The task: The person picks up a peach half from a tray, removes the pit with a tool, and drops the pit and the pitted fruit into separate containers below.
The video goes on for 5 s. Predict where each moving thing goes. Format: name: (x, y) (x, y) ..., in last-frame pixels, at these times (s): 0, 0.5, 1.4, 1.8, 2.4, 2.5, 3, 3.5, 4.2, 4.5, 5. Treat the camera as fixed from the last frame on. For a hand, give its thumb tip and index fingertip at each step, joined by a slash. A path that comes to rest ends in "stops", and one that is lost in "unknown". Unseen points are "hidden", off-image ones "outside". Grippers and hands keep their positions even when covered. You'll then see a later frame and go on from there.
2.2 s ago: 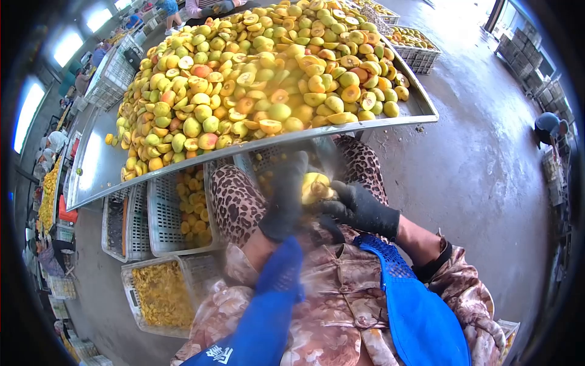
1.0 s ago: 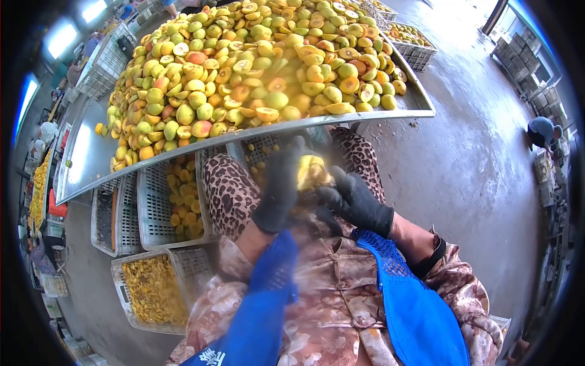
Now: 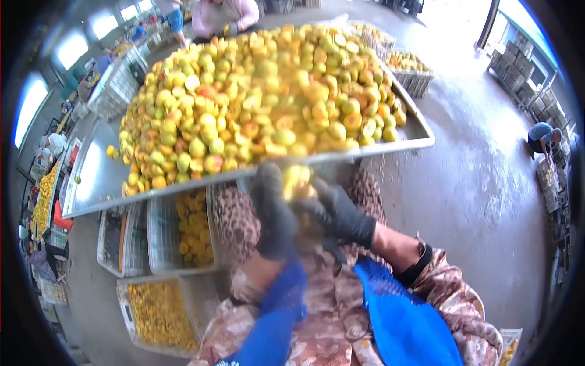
small pitting tool: (306, 191) (307, 191) (271, 234) (305, 207) (307, 180) (303, 178) (307, 186) (305, 209) (320, 195) (311, 160) (306, 167)
yellow peach half: (295, 181) (307, 173) (264, 200) hidden hidden hidden hidden hidden hidden hidden hidden
yellow peach half: hidden hidden hidden hidden (285, 152) (292, 164) (304, 171) (312, 187) hidden hidden hidden
yellow peach half: hidden hidden hidden hidden hidden hidden hidden hidden (264, 99) (278, 123) (304, 147)
left hand: (265, 168)/(290, 165) (276, 155)/(306, 162) (237, 172)/(265, 189) (265, 144)/(261, 136) (273, 146)/(284, 145) (292, 161)/(290, 153) (284, 153)/(304, 158) (301, 157)/(312, 183) (267, 101)/(259, 94) (278, 120)/(280, 112) (299, 140)/(301, 136)
right hand: (300, 208)/(299, 192) (300, 207)/(292, 187) (269, 247)/(257, 237) (304, 214)/(312, 214) (304, 187)/(305, 189) (298, 187)/(299, 189) (303, 196)/(301, 184) (308, 215)/(292, 219) (315, 201)/(321, 199) (306, 166)/(303, 164) (297, 175)/(297, 155)

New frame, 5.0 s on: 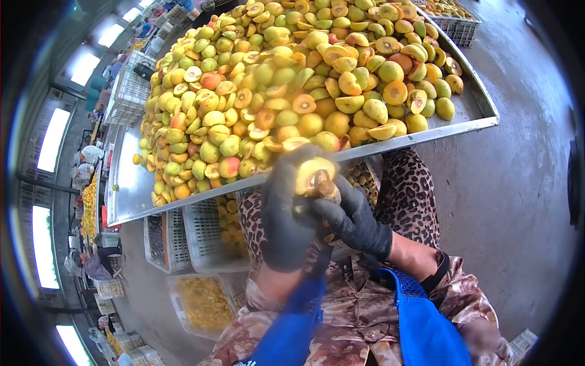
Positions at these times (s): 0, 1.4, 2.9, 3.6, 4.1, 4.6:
small pitting tool: (327, 188) (347, 218) (319, 187) (344, 226) (347, 199) (323, 171)
orange peach half: (303, 103) (303, 103) (309, 172) (239, 193) hidden hidden
green and red peach half: hidden hidden (278, 96) (278, 96) (285, 96) (315, 164)
left hand: (303, 170)/(311, 152) (219, 176)/(214, 169) (269, 165)/(303, 154) (209, 175)/(233, 177) (289, 99)/(280, 95) (295, 155)/(315, 148)
right hand: (313, 206)/(314, 170) (353, 234)/(354, 222) (309, 207)/(317, 195) (336, 244)/(322, 233) (341, 215)/(346, 202) (321, 181)/(322, 154)

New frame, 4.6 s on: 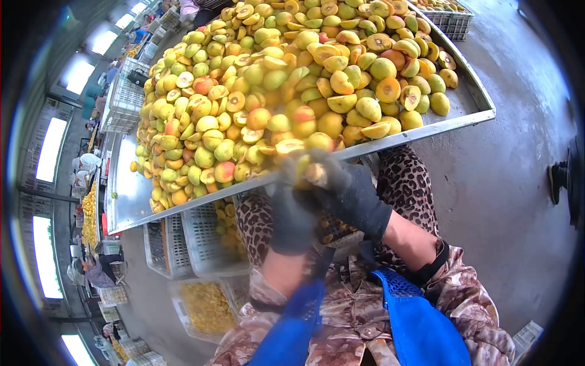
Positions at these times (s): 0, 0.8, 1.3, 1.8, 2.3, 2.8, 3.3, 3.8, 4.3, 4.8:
small pitting tool: (315, 173) (349, 197) (350, 196) (338, 214) (328, 244) (325, 233) (323, 225) (325, 188) (325, 188) (329, 207)
green and red peach half: (305, 167) (346, 185) (348, 184) (359, 204) (388, 307) (320, 284) hidden hidden hidden hidden
red-orange peach half: hidden hidden hidden hidden hidden hidden hidden (268, 140) (308, 174) (349, 190)
left hand: (286, 159)/(307, 150) (307, 158)/(338, 157) (311, 155)/(342, 161) (325, 169)/(340, 181) (314, 231)/(326, 236) (304, 237)/(321, 255) (254, 134)/(257, 114) (251, 138)/(266, 122) (303, 174)/(302, 150) (338, 222)/(328, 174)
right hand: (314, 183)/(313, 156) (334, 216)/(338, 192) (338, 212)/(339, 190) (326, 225)/(323, 222) (313, 261)/(308, 253) (317, 277)/(295, 244) (321, 239)/(319, 227) (312, 204)/(310, 197) (308, 203)/(308, 193) (319, 218)/(313, 218)

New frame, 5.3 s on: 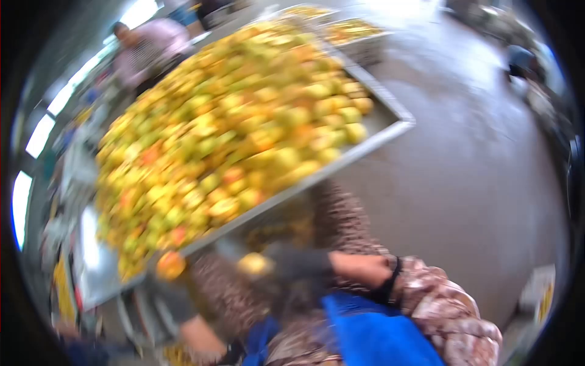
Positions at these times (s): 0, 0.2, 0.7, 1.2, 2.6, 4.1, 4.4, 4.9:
small pitting tool: (261, 266) (266, 263) (276, 227) (248, 228) (267, 259) hidden hidden hidden
yellow peach half: hidden hidden (209, 182) (226, 220) (252, 253) hidden hidden hidden
bunch of peach halves: hidden hidden hidden hidden (251, 65) (285, 60) (288, 61) (279, 75)
left hand: (161, 264)/(166, 253) (163, 221)/(163, 213) (210, 179)/(211, 172) (203, 210)/(226, 203) (237, 234)/(259, 239) (271, 48)/(265, 49) (278, 51)/(271, 53) (267, 83)/(265, 73)
right hand: (264, 283)/(264, 282) (271, 273)/(274, 267) (268, 239)/(270, 239) (237, 242)/(239, 232) (251, 269)/(257, 272) (297, 43)/(299, 40) (297, 50)/(299, 51) (292, 69)/(295, 69)

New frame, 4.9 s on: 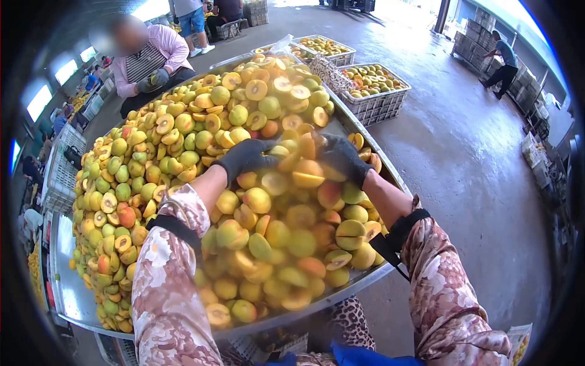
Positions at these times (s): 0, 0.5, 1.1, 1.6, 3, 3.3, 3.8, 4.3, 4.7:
small pitting tool: hidden hidden hidden hidden (334, 325) (302, 348) (260, 359) (256, 364) outside
bunch of peach halves: (298, 163) (258, 234) (229, 282) (224, 253) (224, 253) hidden hidden hidden hidden
yellow peach half: hidden hidden hidden hidden hidden (224, 301) outside outside outside
left hand: (280, 165)/(278, 144) (237, 205)/(232, 185) (202, 288)/(191, 269) (203, 288)/(190, 267) (266, 246)/(261, 228) (217, 303)/(213, 280) outside/(232, 349) outside/(228, 362) outside
right hand: (314, 152)/(317, 149) (268, 204)/(268, 197) (206, 258)/(211, 252) (265, 163)/(273, 161) (330, 338)/(334, 319) (298, 364)/(300, 351) outside/(262, 362) outside/(254, 364) outside

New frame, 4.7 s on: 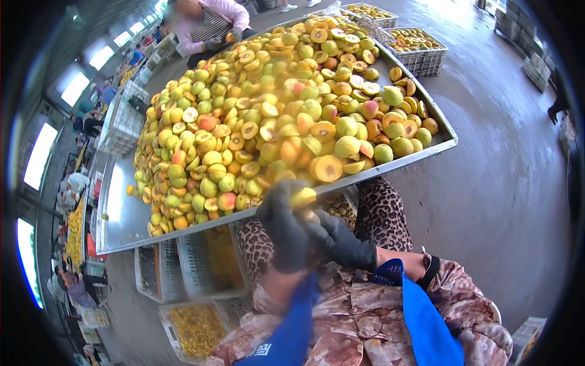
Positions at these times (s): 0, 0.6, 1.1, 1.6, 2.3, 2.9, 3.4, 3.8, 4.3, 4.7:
small pitting tool: (310, 217) (315, 214) (319, 212) (286, 193) (308, 213) (324, 209) (320, 209) (317, 214) (317, 229) (302, 257)
yellow peach half: (269, 109) (269, 109) (264, 109) (248, 181) (275, 199) (308, 206) (299, 210) (300, 209) (308, 234) (258, 238)
left hand: (279, 184)/(300, 189) (203, 205)/(206, 203) (276, 128)/(270, 120) (240, 181)/(262, 167) (261, 191)/(281, 179) (296, 197)/(309, 184) (281, 190)/(305, 189) (283, 187)/(302, 194) (294, 202)/(312, 216) (219, 215)/(243, 227)
right hand: (307, 225)/(302, 221) (320, 250)/(327, 240) (313, 225)/(314, 214) (279, 205)/(290, 192) (304, 220)/(309, 212) (315, 223)/(320, 209) (312, 221)/(317, 200) (313, 227)/(309, 223) (311, 239)/(302, 237) (300, 269)/(292, 248)

